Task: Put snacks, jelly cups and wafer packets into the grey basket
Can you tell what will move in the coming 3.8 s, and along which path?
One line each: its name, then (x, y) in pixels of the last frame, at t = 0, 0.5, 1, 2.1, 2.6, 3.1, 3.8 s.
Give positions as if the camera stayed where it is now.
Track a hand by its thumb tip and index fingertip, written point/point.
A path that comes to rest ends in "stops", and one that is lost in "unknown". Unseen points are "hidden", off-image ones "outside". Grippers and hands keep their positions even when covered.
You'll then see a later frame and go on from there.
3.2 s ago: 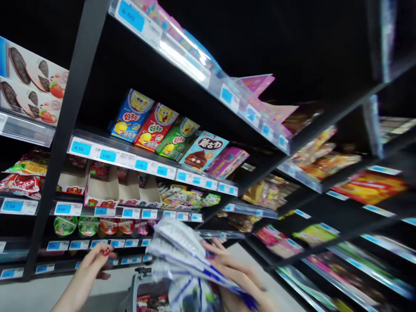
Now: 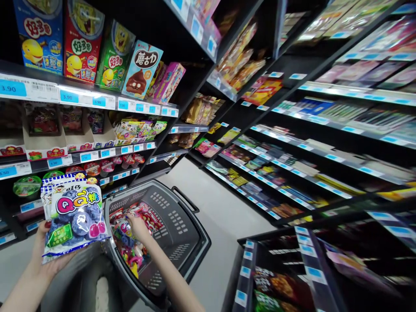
stack of blueberry QQ candy packets: (73, 215) (79, 215) (80, 216) (75, 208) (76, 211) (80, 214) (83, 216)
blueberry QQ candy packet: hidden hidden (94, 210) (161, 215) (127, 235) hidden hidden
left hand: (60, 225)/(67, 201) (68, 223)/(77, 204) (86, 225)/(87, 204) (72, 214)/(68, 201) (73, 216)/(73, 201) (73, 221)/(82, 201) (82, 214)/(90, 208)
right hand: (127, 219)/(127, 220) (120, 210)/(119, 211) (90, 232)/(98, 195) (164, 217)/(158, 204) (123, 241)/(125, 234) (121, 247)/(121, 240) (134, 210)/(136, 206)

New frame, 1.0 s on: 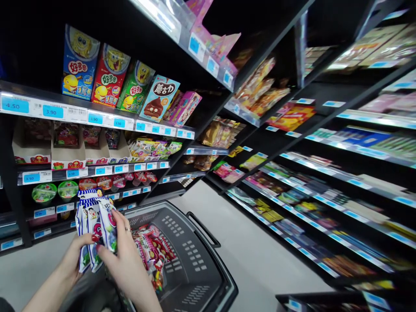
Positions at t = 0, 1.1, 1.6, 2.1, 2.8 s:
stack of blueberry QQ candy packets: (93, 230) (87, 220) (88, 224) (92, 227) (94, 230)
blueberry QQ candy packet: (107, 225) (176, 243) (134, 260) hidden hidden
left hand: (98, 240)/(99, 217) (85, 226)/(81, 211) (86, 228)/(85, 213) (86, 233)/(94, 214) (94, 227)/(100, 223)
right hand: (103, 248)/(112, 210) (179, 246)/(172, 229) (129, 266)/(132, 258) (127, 273)/(127, 265) (148, 233)/(149, 228)

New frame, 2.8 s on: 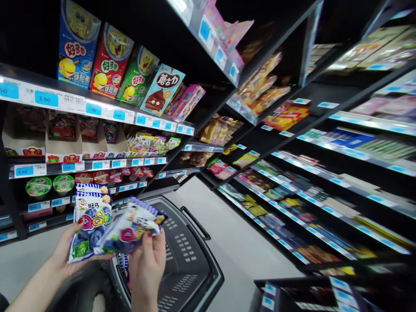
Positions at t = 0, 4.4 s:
stack of blueberry QQ candy packets: (90, 225) (83, 217)
left hand: (90, 223)/(96, 217) (82, 221)/(89, 207)
right hand: (145, 229)/(146, 224) (137, 275)/(139, 273)

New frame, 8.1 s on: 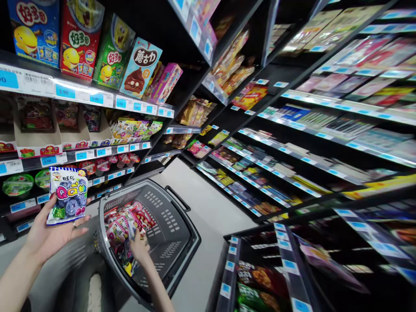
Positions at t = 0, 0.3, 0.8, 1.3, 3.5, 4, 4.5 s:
stack of blueberry QQ candy packets: (68, 195) (67, 196) (98, 217) (105, 219) hidden hidden hidden
blueberry QQ candy packet: (133, 231) (122, 243) hidden hidden hidden hidden hidden
blueberry QQ candy packet: hidden hidden hidden hidden hidden (116, 127) (123, 191)
left hand: (63, 199)/(76, 190) (62, 199)/(77, 191) (84, 212)/(96, 204) (99, 232)/(99, 221) unknown
right hand: (128, 235)/(133, 228) (115, 232)/(117, 235) (100, 222)/(106, 200) (114, 216)/(115, 204) unknown

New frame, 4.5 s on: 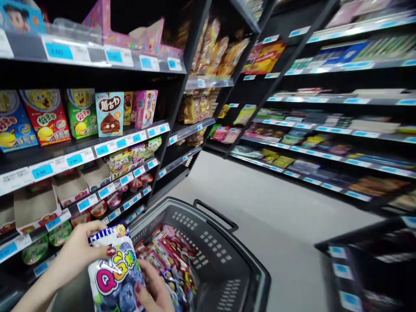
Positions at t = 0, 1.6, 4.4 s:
blueberry QQ candy packet: (116, 270) (96, 254) hidden
left hand: (112, 252)/(114, 242) (89, 247)/(102, 249) (117, 225)/(122, 214)
right hand: (138, 283)/(128, 261) (125, 286)/(121, 285) (118, 161)/(116, 163)

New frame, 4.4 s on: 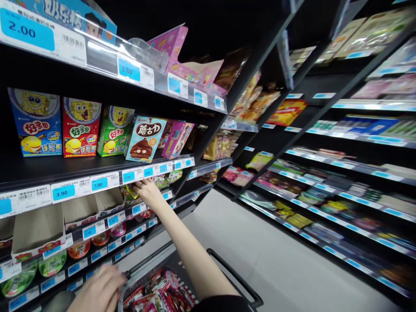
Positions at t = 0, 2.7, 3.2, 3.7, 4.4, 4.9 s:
stack of yellow pineapple QQ candy packets: (132, 192) hidden outside outside outside outside
right hand: (135, 186)/(132, 187) (143, 192)/(141, 195) outside outside outside outside

